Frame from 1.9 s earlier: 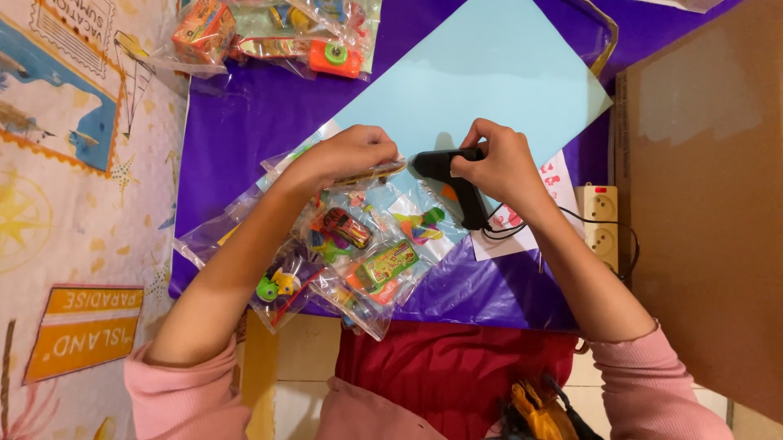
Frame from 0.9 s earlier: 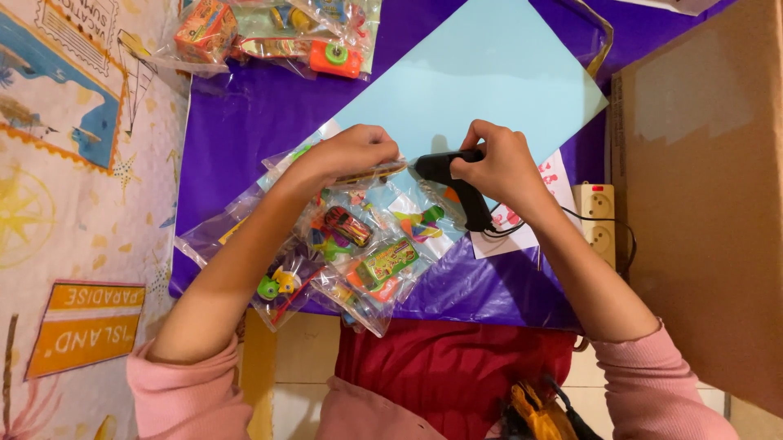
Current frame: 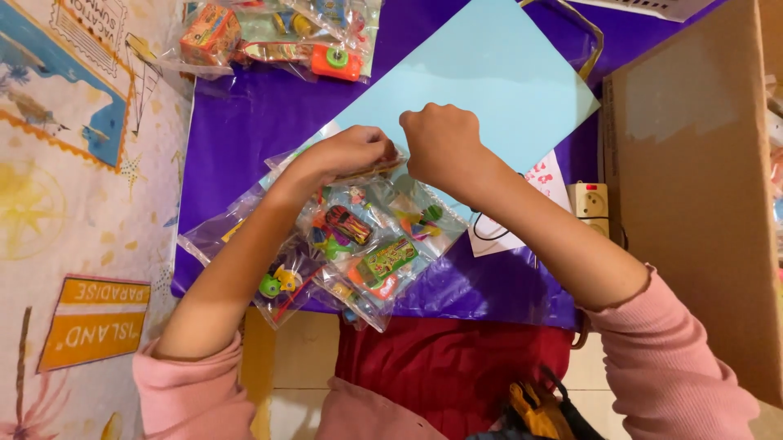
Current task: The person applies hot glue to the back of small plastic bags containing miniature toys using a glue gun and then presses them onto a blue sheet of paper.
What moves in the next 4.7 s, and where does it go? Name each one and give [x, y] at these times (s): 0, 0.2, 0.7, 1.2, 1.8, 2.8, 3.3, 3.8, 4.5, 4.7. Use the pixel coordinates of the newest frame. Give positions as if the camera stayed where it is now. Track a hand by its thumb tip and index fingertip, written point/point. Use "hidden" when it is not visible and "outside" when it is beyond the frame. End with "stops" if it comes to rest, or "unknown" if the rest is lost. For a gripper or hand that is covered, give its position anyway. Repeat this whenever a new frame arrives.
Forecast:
black hot glue gun: [441, 174] [438, 174] [484, 132] [434, 108] [368, 108] [407, 126] [490, 135] [500, 145] [507, 163] [507, 163]
clear toy bag with gold skateboard: [373, 189] [372, 191] [391, 207] [401, 202] [398, 204] [400, 203] [409, 205] [414, 203] [356, 194] [356, 194]
left hand: [393, 151]/[392, 160] [391, 156]/[392, 161] [414, 182]/[405, 173] [397, 192]/[392, 167] [401, 195]/[386, 175] [398, 195]/[391, 166] [404, 194]/[401, 163] [408, 201]/[401, 166] [418, 194]/[406, 180] [416, 193]/[406, 181]
right hand: [429, 146]/[421, 140] [438, 143]/[430, 135] [503, 133]/[489, 118] [449, 115]/[444, 94] [396, 125]/[376, 94] [416, 140]/[407, 102] [511, 138]/[510, 116] [516, 155]/[519, 135] [524, 169]/[529, 157] [523, 170]/[532, 162]

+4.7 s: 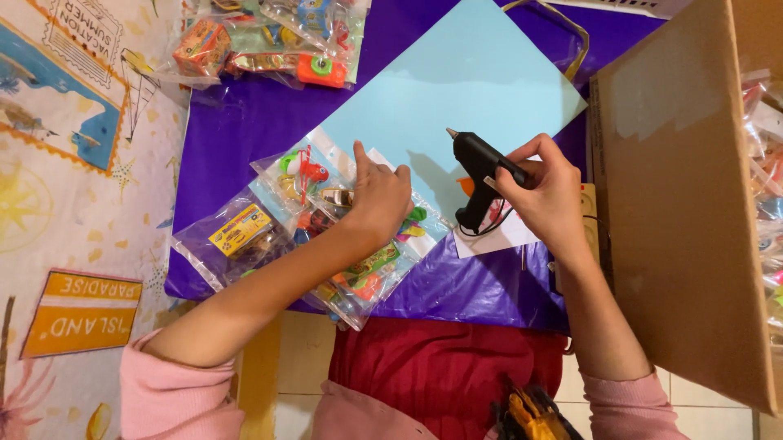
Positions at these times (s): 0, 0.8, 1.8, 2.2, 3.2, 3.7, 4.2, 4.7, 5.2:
black hot glue gun: [482, 165] [493, 152] [463, 179] [451, 184] stops
clear toy bag with gold skateboard: [344, 199] [341, 198] [328, 194] [362, 223] stops
left hand: [403, 197]/[393, 185] [399, 198]/[393, 186] [390, 186]/[385, 183] [390, 174]/[385, 174] stops
right hand: [497, 171]/[507, 163] [496, 171]/[504, 143] [466, 190]/[469, 166] [448, 199]/[451, 171] stops

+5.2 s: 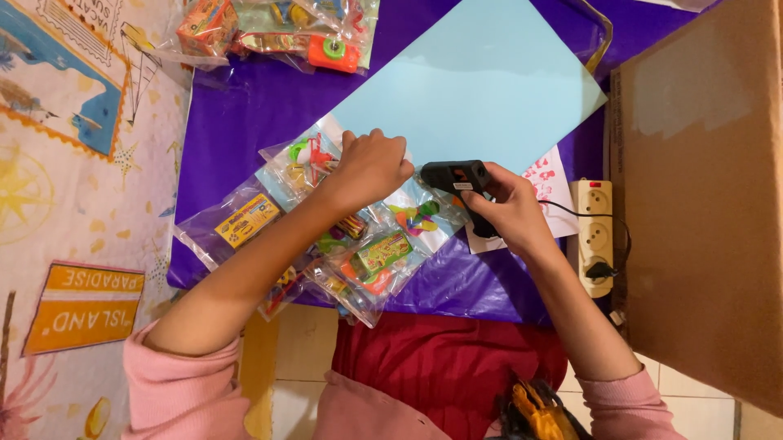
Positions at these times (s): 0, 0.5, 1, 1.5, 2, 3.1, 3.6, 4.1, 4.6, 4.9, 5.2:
black hot glue gun: [461, 181] [462, 182] [461, 184] [461, 184] [463, 180] [460, 180] [454, 188] [498, 145] [503, 150] [506, 159] [508, 168]
clear toy bag with gold skateboard: [368, 214] [369, 215] [368, 216] [367, 216] [367, 215] [368, 216] [367, 215] [408, 199] [344, 190] stops
left hand: [397, 162]/[392, 166] [398, 162]/[393, 166] [397, 163]/[393, 166] [397, 164]/[393, 166] [397, 163]/[392, 166] [401, 164]/[394, 170] [400, 164]/[394, 168] [408, 184]/[402, 168] [410, 199]/[411, 172] stops
right hand: [462, 198]/[459, 169] [461, 198]/[460, 168] [462, 200]/[459, 171] [463, 200]/[461, 170] [465, 195]/[463, 167] [462, 195]/[459, 169] [457, 206]/[454, 177] [503, 156]/[499, 132] [501, 161]/[504, 142] [506, 167]/[508, 149] [507, 176]/[508, 159]

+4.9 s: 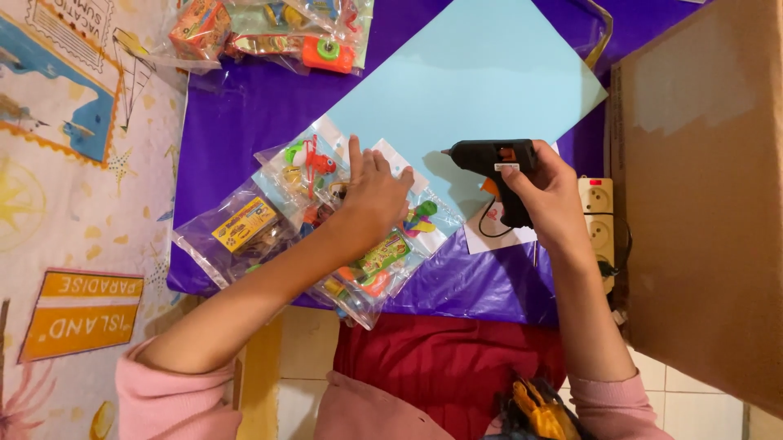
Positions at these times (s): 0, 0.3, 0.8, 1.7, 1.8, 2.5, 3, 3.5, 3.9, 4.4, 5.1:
black hot glue gun: [499, 161] [501, 171] [499, 184] [498, 190] [500, 190] [485, 196] [470, 191] stops
left hand: [403, 202]/[407, 174] [399, 202]/[407, 176] [401, 205]/[411, 182] [414, 202]/[414, 181] [412, 202]/[413, 176] [405, 185]/[400, 181] stops
right hand: [499, 170]/[501, 151] [500, 179]/[501, 161] [501, 189]/[501, 171] [503, 197]/[505, 177] [503, 197]/[505, 177] [482, 205]/[485, 183] [471, 197]/[474, 175] stops

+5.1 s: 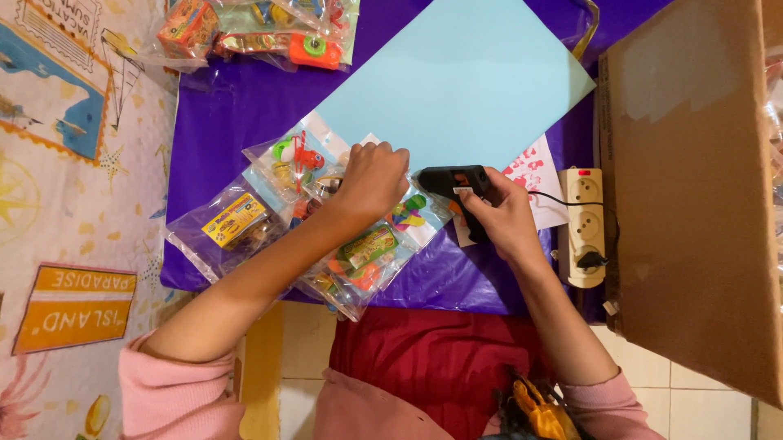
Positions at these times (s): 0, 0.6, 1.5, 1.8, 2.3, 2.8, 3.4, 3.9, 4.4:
black hot glue gun: [460, 186] [458, 187] [421, 166] [458, 151] [475, 131] [405, 129] [402, 143] [429, 120] [497, 147]
clear toy bag with gold skateboard: [332, 187] [332, 187] [330, 186] [335, 186] [344, 190] [339, 185] [340, 185] [339, 183] [348, 184]
left hand: [395, 176]/[396, 173] [396, 176]/[397, 175] [395, 181]/[394, 178] [401, 185]/[398, 178] [406, 194]/[413, 185] [413, 205]/[405, 193] [410, 211]/[404, 193] [410, 205]/[410, 186] [414, 201]/[413, 176]
right hand: [462, 192]/[462, 172] [461, 196]/[458, 176] [430, 180]/[434, 165] [457, 165]/[468, 148] [478, 145]/[497, 126] [409, 156]/[433, 139] [405, 168]/[424, 157] [428, 144]/[457, 127] [509, 157]/[516, 150]

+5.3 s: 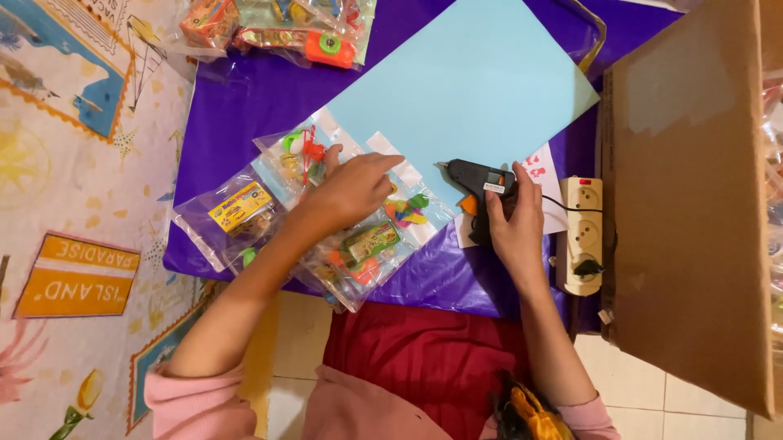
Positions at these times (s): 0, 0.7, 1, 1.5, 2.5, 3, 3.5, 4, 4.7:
left hand: [383, 180]/[398, 162] [335, 300]/[344, 306] [329, 296]/[338, 300] [339, 287]/[347, 289] [344, 298]/[351, 297] [357, 287]/[363, 283] [368, 307]/[374, 300] [381, 274]/[398, 251] [351, 202]/[354, 185]
right hand: [491, 194]/[519, 163] [439, 202]/[423, 184] [431, 200]/[415, 179] [429, 207]/[414, 177] [436, 208]/[416, 178] [444, 214]/[431, 194] [524, 236]/[510, 207] [494, 266]/[485, 246] [404, 305]/[378, 281]

